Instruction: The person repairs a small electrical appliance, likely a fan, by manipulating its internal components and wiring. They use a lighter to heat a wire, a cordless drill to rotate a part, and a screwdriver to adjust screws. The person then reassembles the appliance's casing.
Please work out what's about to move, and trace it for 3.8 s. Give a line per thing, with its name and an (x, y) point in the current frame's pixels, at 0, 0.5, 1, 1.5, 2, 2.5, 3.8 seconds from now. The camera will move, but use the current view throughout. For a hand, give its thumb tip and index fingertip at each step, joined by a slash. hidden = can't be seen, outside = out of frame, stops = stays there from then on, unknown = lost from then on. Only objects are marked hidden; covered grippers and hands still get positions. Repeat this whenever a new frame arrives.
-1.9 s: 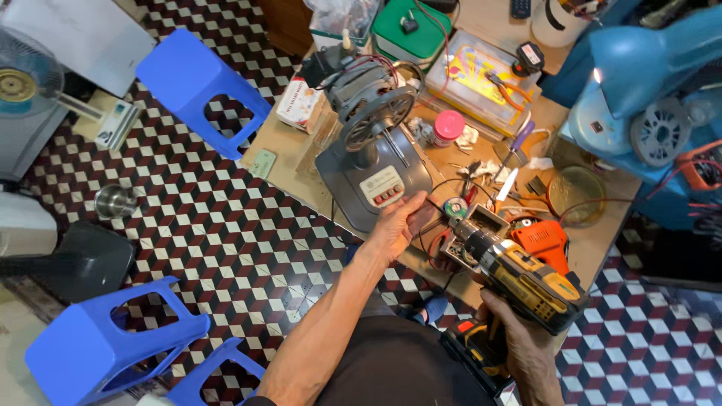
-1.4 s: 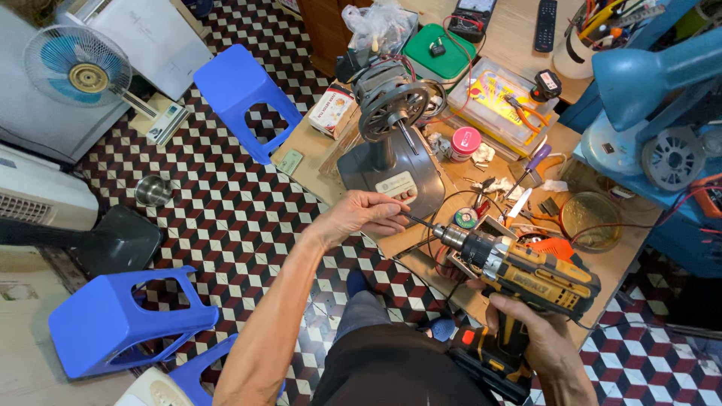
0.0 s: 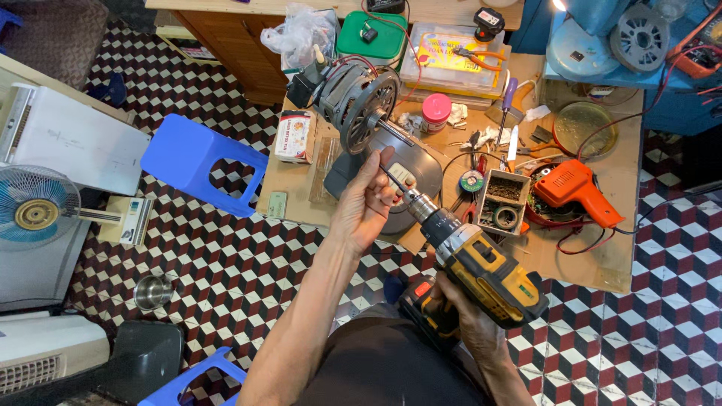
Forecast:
yellow and black cordless drill: (478, 266) (469, 249) (465, 244) (459, 241) (466, 241) (469, 236) (475, 223)
left hand: (370, 156)/(385, 154) (353, 149)/(363, 139) (350, 148)/(358, 137) (350, 162)/(355, 152) (347, 148)/(342, 143) (345, 148)/(340, 143) (352, 142)/(335, 120)
right hand: (443, 279)/(439, 274) (429, 262)/(421, 242) (423, 255)/(415, 235) (419, 253)/(413, 233) (423, 251)/(418, 231) (426, 247)/(417, 232) (437, 238)/(433, 231)

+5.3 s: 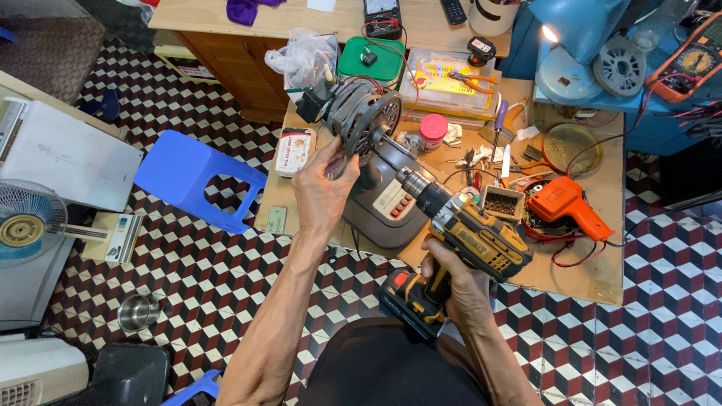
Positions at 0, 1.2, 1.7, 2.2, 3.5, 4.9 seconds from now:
yellow and black cordless drill: (472, 235) (468, 252) (503, 222) (500, 213) (498, 212) (476, 225)
left hand: (355, 157)/(341, 135) (358, 158)/(347, 132) (371, 130)/(365, 102) (371, 131)/(364, 107) (375, 129)/(367, 108) (374, 124)/(369, 110)
right hand: (434, 247)/(430, 242) (439, 271)/(445, 259) (460, 243)/(457, 224) (452, 235)/(445, 218) (455, 237)/(444, 220) (456, 245)/(461, 204)

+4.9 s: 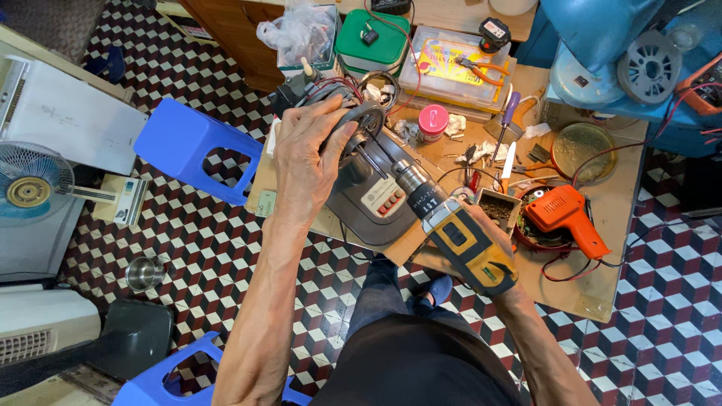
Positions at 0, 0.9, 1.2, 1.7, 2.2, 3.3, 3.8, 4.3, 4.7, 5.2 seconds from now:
yellow and black cordless drill: (460, 239) (683, 381) (639, 373) (634, 304) (603, 266) (611, 296) stops
grey table fan with exposed motor: (352, 131) (350, 165) (346, 164) (349, 160) (361, 130) (355, 138) (354, 133) (355, 135) (367, 141) (374, 142)
left hand: (352, 126)/(348, 109) (342, 155)/(334, 137) (333, 161)/(325, 139) (336, 163)/(326, 141) (336, 142)/(324, 114) (314, 147)/(328, 125) (315, 121)/(332, 102) (336, 109)/(339, 105) (344, 119)/(339, 108) (348, 149)/(332, 103)
right hand: (441, 254)/(450, 210) (629, 354)/(632, 346) (620, 346)/(612, 339) (601, 278)/(598, 276) (556, 264)/(554, 283) (371, 138)/(369, 106) (370, 138)/(374, 103) (374, 137)/(383, 97) (374, 145)/(392, 102) (424, 128)/(442, 93)

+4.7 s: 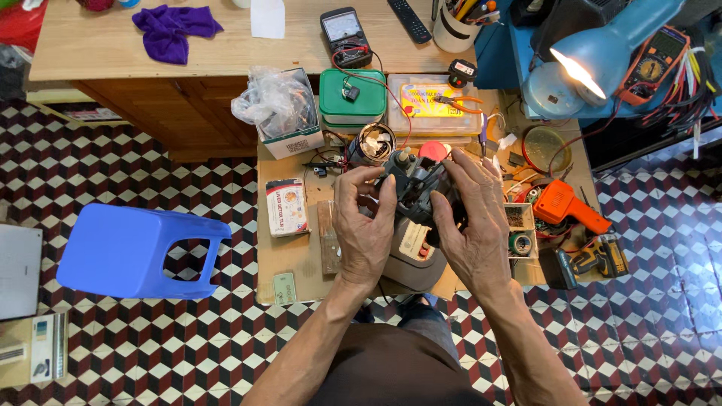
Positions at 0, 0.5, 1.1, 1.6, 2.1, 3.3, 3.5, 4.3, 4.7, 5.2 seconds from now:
left hand: (392, 183)/(380, 173) (406, 209)/(380, 171) (403, 202)/(385, 168) (371, 210)/(355, 176) (391, 200)/(380, 168) (385, 196)/(377, 170) (388, 200)/(380, 173) (400, 193)/(382, 183) (410, 200)/(387, 188) (402, 205)/(383, 190)
right hand: (434, 199)/(451, 159) (482, 175)/(485, 142) (447, 171)/(444, 154) (447, 168)/(445, 155) (450, 167)/(455, 143) (510, 183)/(494, 163) (490, 179)/(487, 150) (435, 156)/(431, 150) (447, 148)/(433, 159) (476, 140)/(452, 144)

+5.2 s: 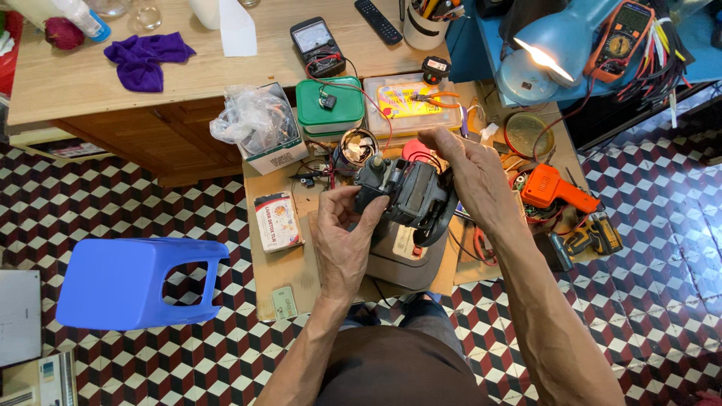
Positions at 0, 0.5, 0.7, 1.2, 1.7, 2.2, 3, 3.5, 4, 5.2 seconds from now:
grey table fan with exposed motor: (415, 197) (417, 201) (420, 205) (415, 196) (415, 195) (412, 196) (413, 196) (424, 209) (392, 212) (354, 200)
left hand: (382, 204)/(362, 191) (383, 205)/(366, 195) (382, 205)/(366, 194) (391, 192)/(366, 184) (384, 199)/(366, 180) (371, 198)/(355, 173) (384, 207)/(359, 178) (380, 212)/(356, 193) (337, 219)/(300, 199) (280, 235)/(257, 230)
right hand: (445, 132)/(426, 138) (499, 178)/(472, 166) (495, 191)/(477, 174) (468, 198)/(472, 170) (470, 194)/(474, 166) (469, 197)/(472, 169) (464, 197)/(469, 169) (468, 204)/(470, 177) (536, 139)/(509, 136) unknown

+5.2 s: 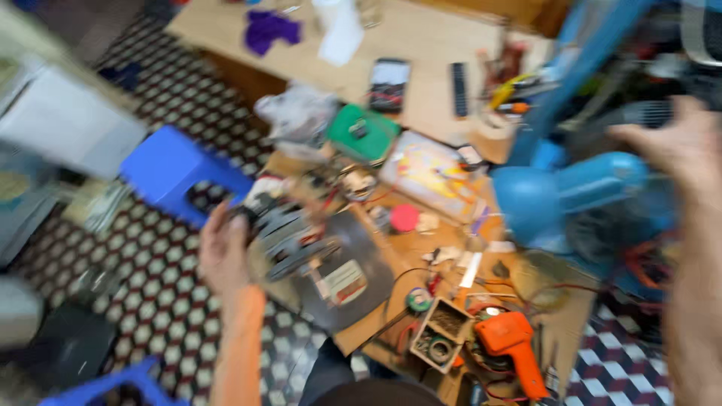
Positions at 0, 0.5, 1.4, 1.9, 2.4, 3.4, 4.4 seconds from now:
grey table fan with exposed motor: (296, 242) (299, 227) (313, 227) (319, 233) (321, 238) (319, 247) (319, 247)
dark plastic vented motor cover: hidden hidden (305, 102) (276, 129) (288, 152) (179, 159) (188, 268)
left hand: (244, 226)/(236, 210) (267, 205)/(258, 183) (300, 196)/(299, 176) (309, 202)/(286, 175) (317, 218)/(290, 191) (184, 209)/(210, 181) (204, 312)/(172, 228)

